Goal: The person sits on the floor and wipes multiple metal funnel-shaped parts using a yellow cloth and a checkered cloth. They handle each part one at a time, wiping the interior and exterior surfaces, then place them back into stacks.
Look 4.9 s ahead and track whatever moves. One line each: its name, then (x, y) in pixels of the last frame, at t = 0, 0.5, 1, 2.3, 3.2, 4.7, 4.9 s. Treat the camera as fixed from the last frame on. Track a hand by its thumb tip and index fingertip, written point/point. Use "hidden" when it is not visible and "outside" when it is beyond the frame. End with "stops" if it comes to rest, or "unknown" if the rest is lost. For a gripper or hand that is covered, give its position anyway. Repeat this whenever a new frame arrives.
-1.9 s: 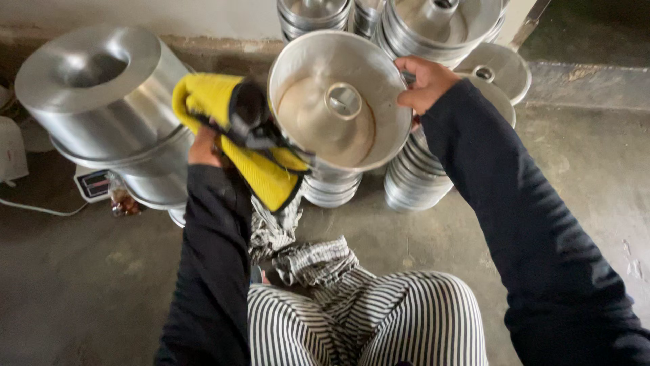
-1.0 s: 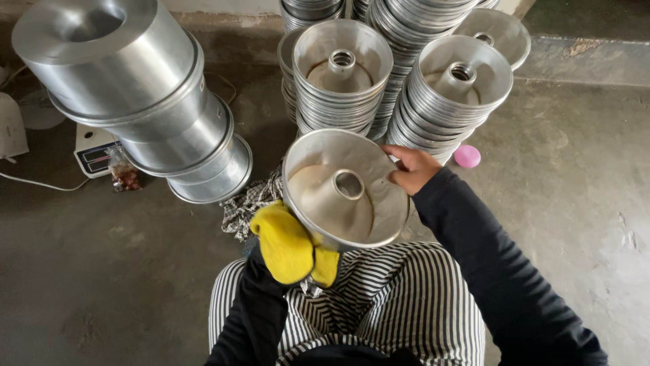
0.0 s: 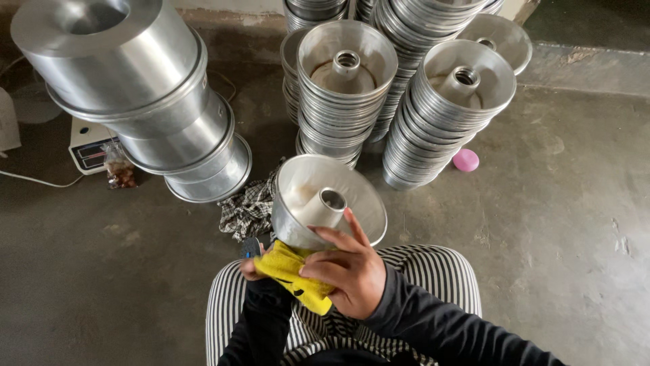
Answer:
aluminum tube cake pan: (329, 205) (296, 93) (375, 49) (383, 47) (355, 108) (316, 133) (324, 152)
yellow cloth with black backing: (295, 274) (355, 223) (420, 98) (408, 81) (378, 106) (368, 132) (417, 59)
black-and-white checkered cloth: (308, 258) (297, 208) (326, 132) (327, 146) (327, 172) (324, 203) (312, 207)
left hand: (254, 254)/(290, 228) (233, 114)/(244, 96) (383, 24)/(344, 35) (328, 63)/(308, 94) (335, 165)/(338, 141) (308, 170)/(310, 161) (290, 178)/(294, 170)
right hand: (329, 279)/(307, 272) (399, 198)/(396, 174) (449, 69)/(457, 47) (383, 83)/(394, 49) (359, 110)/(356, 94) (390, 101)/(391, 77) (494, 29)/(460, 18)

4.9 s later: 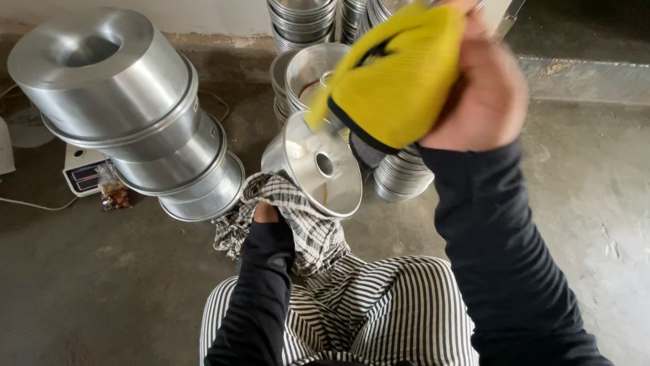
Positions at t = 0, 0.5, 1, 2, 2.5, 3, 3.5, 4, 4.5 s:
aluminum tube cake pan: (313, 165) (317, 178) (311, 186) (343, 220) (345, 222) (357, 193) (329, 207) (333, 207) (328, 200)
yellow cloth with black backing: (391, 79) (343, 163) (353, 142) (380, 184) (380, 191) (371, 180) (362, 170) (341, 156) (359, 180)
black-and-white checkered cloth: (303, 219) (302, 231) (303, 239) (327, 281) (333, 276) (337, 237) (325, 236) (301, 248) (309, 245)
left hand: (280, 191)/(284, 183) (294, 211)/(293, 195) (275, 211)/(284, 202) (321, 250)/(322, 228) (326, 256)/(320, 227) (335, 238)/(336, 203) (307, 222)/(317, 202) (279, 185)/(298, 185) (298, 198)/(312, 196)
right hand: (458, 53)/(427, 42) (305, 213)/(293, 194) (376, 123)/(366, 122) (318, 225)/(313, 212) (318, 220)/(315, 207) (328, 193)/(327, 181) (325, 219)/(325, 207) (322, 238)/(326, 231) (324, 227)/(315, 208)

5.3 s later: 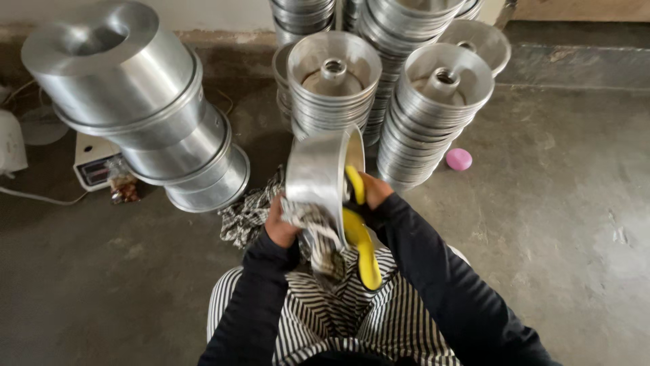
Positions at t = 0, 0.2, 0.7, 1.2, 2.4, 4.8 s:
aluminum tube cake pan: (323, 183) (309, 175) (313, 172) (327, 190) (328, 196) hidden
yellow cloth with black backing: (359, 229) (376, 158) (345, 215) (341, 205) (350, 223) (393, 167)
black-and-white checkered cloth: (317, 234) (304, 232) (310, 229) (292, 232) (290, 258) (295, 161)
left hand: (306, 217)/(298, 192) (283, 205)/(288, 194) (302, 207)/(304, 188) (266, 180)/(284, 175) (283, 221)/(290, 211) (284, 115)/(286, 110)
right hand: (355, 180)/(346, 173) (385, 160)/(388, 139) (333, 222)/(326, 200) (334, 250)/(315, 230) (342, 275)/(323, 245) (390, 150)/(399, 141)

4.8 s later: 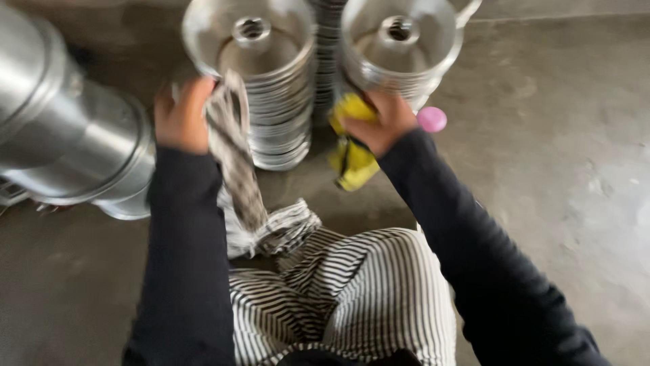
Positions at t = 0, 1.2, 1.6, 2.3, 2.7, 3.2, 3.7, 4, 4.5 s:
aluminum tube cake pan: (250, 33) (242, 16) (234, 76) (231, 4) (206, 7) (202, 6) (230, 53) (251, 117) (256, 148)
yellow cloth with black backing: (353, 142) (335, 77) (345, 150) (337, 67) (326, 87) (321, 87) (325, 148) (341, 185) (353, 98)
black-and-white checkered cloth: (234, 147) (204, 102) (187, 150) (214, 131) (228, 105) (222, 105) (217, 147) (248, 186) (243, 205)
left hand: (206, 90)/(210, 81) (171, 15)/(158, 7) (129, 121)/(165, 126) (176, 125)/(200, 108) (164, 80)/(205, 65) (175, 98)/(193, 80) (212, 142)/(219, 126) (232, 160)/(239, 147) (238, 185)/(247, 175)
right hand: (348, 123)/(359, 109) (325, 21)/outside (335, 91)/(334, 63) outside (297, 16)/outside (298, 18)/outside (324, 79)/(332, 63) (323, 138)/(333, 122) (334, 110)/(348, 82)

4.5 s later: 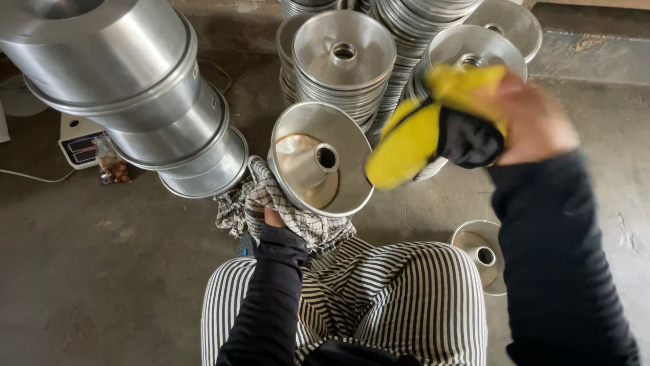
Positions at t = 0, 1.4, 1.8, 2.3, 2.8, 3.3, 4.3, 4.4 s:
aluminum tube cake pan: (321, 160) (329, 147) (319, 161) (345, 179) (337, 203) (359, 190) (374, 176) (355, 163)
yellow cloth with black backing: (437, 124) (340, 183) (371, 183) (368, 183) (365, 183) (396, 158) (383, 143) (381, 141)
black-and-white checkered cloth: (289, 211) (286, 192) (285, 191) (294, 182) (298, 210) hidden hidden hidden
left hand: (289, 193)/(298, 185) (296, 186)/(305, 181) (293, 187)/(303, 182) (302, 184)/(313, 178) (321, 187)/(321, 171) unknown
right hand: (423, 130)/(430, 111) (362, 182)/(353, 163) (395, 165)/(384, 143) (328, 217)/(328, 201) (318, 222)/(317, 206) (325, 196)/(327, 179) (339, 180)/(344, 161) (328, 194)/(331, 174)

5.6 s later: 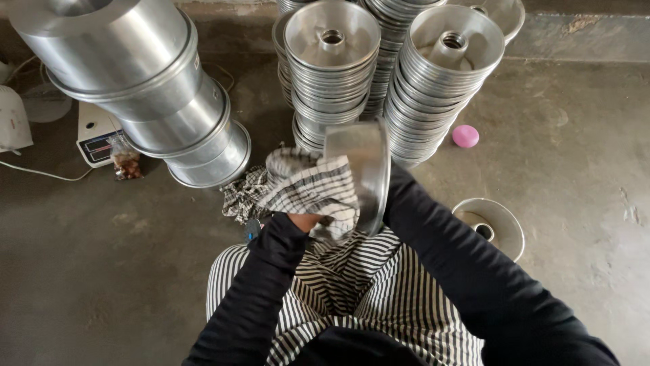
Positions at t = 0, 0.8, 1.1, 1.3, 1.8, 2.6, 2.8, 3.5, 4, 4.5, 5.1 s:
aluminum tube cake pan: (359, 175) (353, 185) (335, 167) (362, 180) (359, 187) (345, 178) (341, 178) (319, 161) (332, 155) (345, 161) (329, 145)
yellow cloth with black backing: hidden (383, 154) (354, 151) (396, 140) (382, 235) (381, 145) (362, 146) (364, 140) (378, 154) (388, 135) (369, 145)
black-and-white checkered cloth: hidden (311, 195) (299, 193) (313, 189) (316, 199) (304, 193) (298, 186) (285, 184) (300, 189) (310, 194) (293, 176)
right hand: (328, 168)/(330, 148) (324, 185)/(324, 164) (317, 192)/(315, 170) (325, 171)/(325, 150) (326, 172)/(326, 148) (324, 184)/(321, 162) (320, 186)/(317, 164) (363, 143)/(360, 132) (350, 177)/(344, 158) (375, 155)/(360, 153) (331, 185)/(331, 163)

